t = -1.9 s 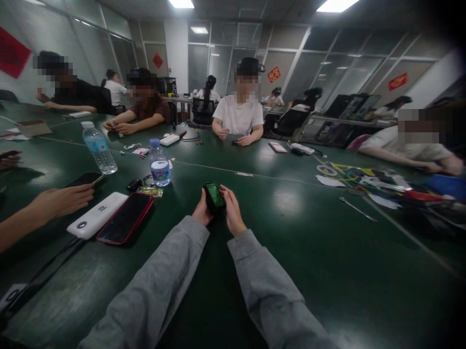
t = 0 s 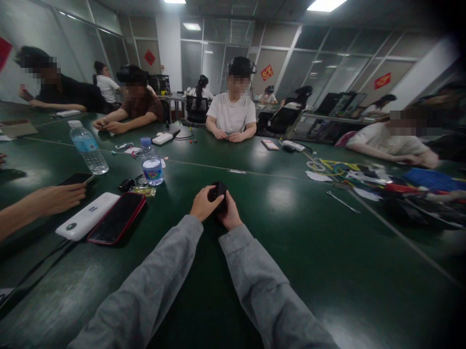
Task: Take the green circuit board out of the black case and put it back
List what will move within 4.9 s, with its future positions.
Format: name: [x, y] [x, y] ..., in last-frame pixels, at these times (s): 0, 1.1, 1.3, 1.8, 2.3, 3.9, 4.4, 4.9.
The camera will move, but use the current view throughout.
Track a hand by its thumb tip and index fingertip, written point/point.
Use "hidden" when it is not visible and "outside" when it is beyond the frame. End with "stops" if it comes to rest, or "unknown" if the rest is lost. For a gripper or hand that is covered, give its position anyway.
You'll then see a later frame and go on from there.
black plastic case: [217, 196] [202, 193] [205, 193] [210, 191] [216, 192] [208, 193] stops
green circuit board: hidden [223, 197] [223, 197] [222, 196] [225, 197] [211, 190] [207, 193] [207, 191]
left hand: [223, 196]/[218, 187] [198, 184]/[206, 186] [203, 188]/[207, 188] [212, 187]/[208, 183] [221, 193]/[213, 181] [205, 184]/[220, 188] [197, 182]/[213, 187] unknown
right hand: [226, 190]/[217, 191] [229, 191]/[219, 188] [228, 191]/[219, 188] [228, 191]/[221, 189] [227, 191]/[220, 190] [207, 193]/[213, 182] [222, 188]/[223, 183] [209, 197]/[212, 183]

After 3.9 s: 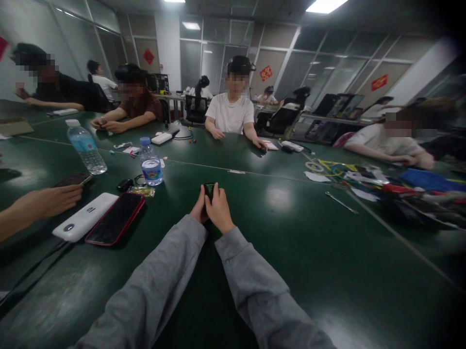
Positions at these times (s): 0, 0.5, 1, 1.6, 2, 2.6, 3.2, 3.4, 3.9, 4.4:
green circuit board: [210, 191] [207, 194] [207, 192] hidden hidden [223, 194] stops
right hand: [207, 194]/[213, 182] [222, 189]/[222, 184] [209, 198]/[211, 184] [214, 193]/[214, 186] [221, 189]/[217, 190] [227, 190]/[222, 189] [229, 190]/[220, 187] [228, 191]/[220, 187] stops

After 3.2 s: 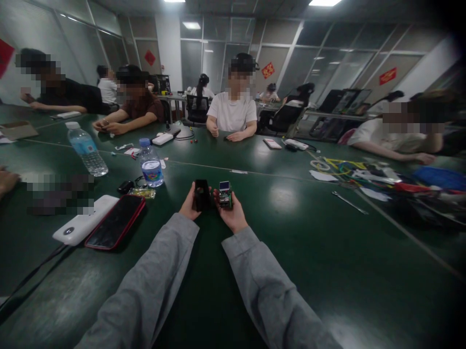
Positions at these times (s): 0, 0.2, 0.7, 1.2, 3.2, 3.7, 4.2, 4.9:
green circuit board: [225, 195] [226, 196] [225, 195] [224, 195] [222, 196] [227, 193] [230, 187] [209, 192]
right hand: [231, 192]/[222, 188] [230, 192]/[222, 189] [227, 193]/[220, 189] [227, 193]/[221, 189] [226, 193]/[221, 190] [231, 191]/[228, 189] [230, 184]/[233, 179] [206, 194]/[211, 185]

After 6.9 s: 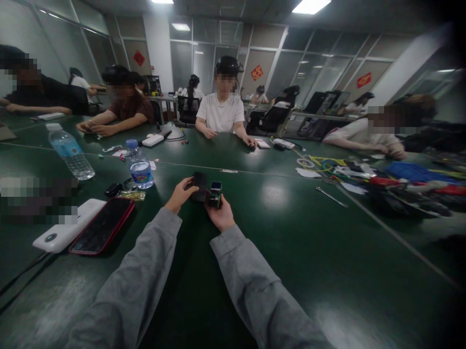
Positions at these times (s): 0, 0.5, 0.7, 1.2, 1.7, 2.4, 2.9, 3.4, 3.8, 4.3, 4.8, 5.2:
black plastic case: [198, 187] [188, 194] [188, 194] [189, 194] [193, 195] [194, 196] [193, 198] [195, 197] [214, 195] [215, 193] [209, 193] [207, 190]
green circuit board: [215, 195] [216, 194] [213, 194] [212, 193] [218, 192] [201, 187] [196, 192] [199, 191] hidden hidden hidden [217, 196]
left hand: [199, 187]/[197, 178] [177, 181]/[192, 185] [177, 182]/[193, 185] [177, 183]/[192, 184] [179, 183]/[195, 185] [185, 184]/[203, 186] [185, 185]/[201, 186] [189, 183]/[204, 187] [190, 173]/[201, 172] [208, 191]/[206, 183] [217, 198]/[208, 185] [212, 193]/[205, 182]
right hand: [221, 192]/[213, 187] [219, 192]/[211, 187] [217, 192]/[211, 188] [215, 191]/[209, 188] [222, 189]/[218, 186] [199, 190]/[205, 177] [195, 194]/[198, 185] [199, 193]/[204, 183] [219, 191]/[211, 187] stops

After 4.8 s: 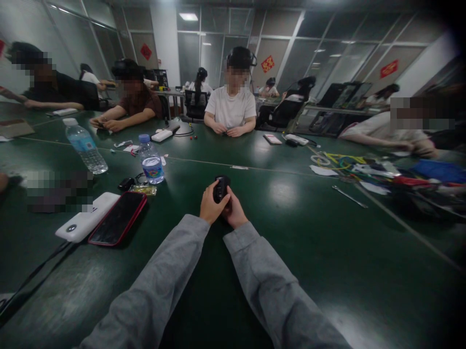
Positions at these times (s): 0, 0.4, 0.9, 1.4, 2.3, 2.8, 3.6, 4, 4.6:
black plastic case: [221, 190] [218, 187] [209, 190] [206, 189] [209, 190] [210, 191] [210, 193] [216, 189] [221, 190]
green circuit board: hidden [227, 193] [226, 190] [229, 189] [219, 181] [218, 185] [214, 188] hidden hidden
left hand: [229, 195]/[220, 182] [224, 190]/[216, 179] [209, 180]/[213, 181] [204, 179]/[212, 182] [204, 182]/[220, 181] unknown
right hand: [226, 188]/[223, 185] [228, 187]/[224, 184] [230, 187]/[221, 182] [233, 186]/[227, 181] [217, 182]/[224, 170] [217, 186]/[221, 175] [221, 186]/[221, 179] [219, 186]/[221, 180] [229, 186]/[221, 187]

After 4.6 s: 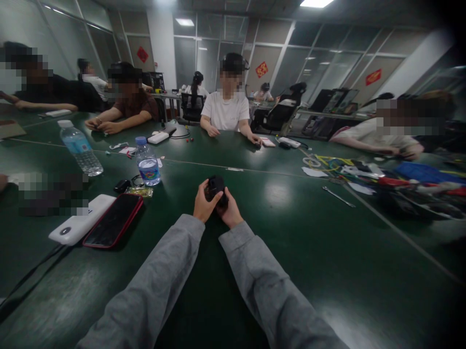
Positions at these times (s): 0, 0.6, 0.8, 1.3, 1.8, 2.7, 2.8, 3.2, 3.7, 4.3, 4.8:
black plastic case: [216, 191] [221, 191] [221, 190] [220, 192] [219, 191] [220, 193] [220, 193] [219, 193] [206, 188] [209, 191] [211, 189]
left hand: [221, 193]/[209, 179] [219, 191]/[213, 182] [216, 190]/[212, 183] [219, 191]/[212, 184] [219, 192]/[212, 184] [219, 192]/[210, 184] [220, 192]/[211, 185] [220, 193]/[211, 183] [210, 187]/[208, 184] [214, 190]/[208, 185] [214, 189]/[208, 181]

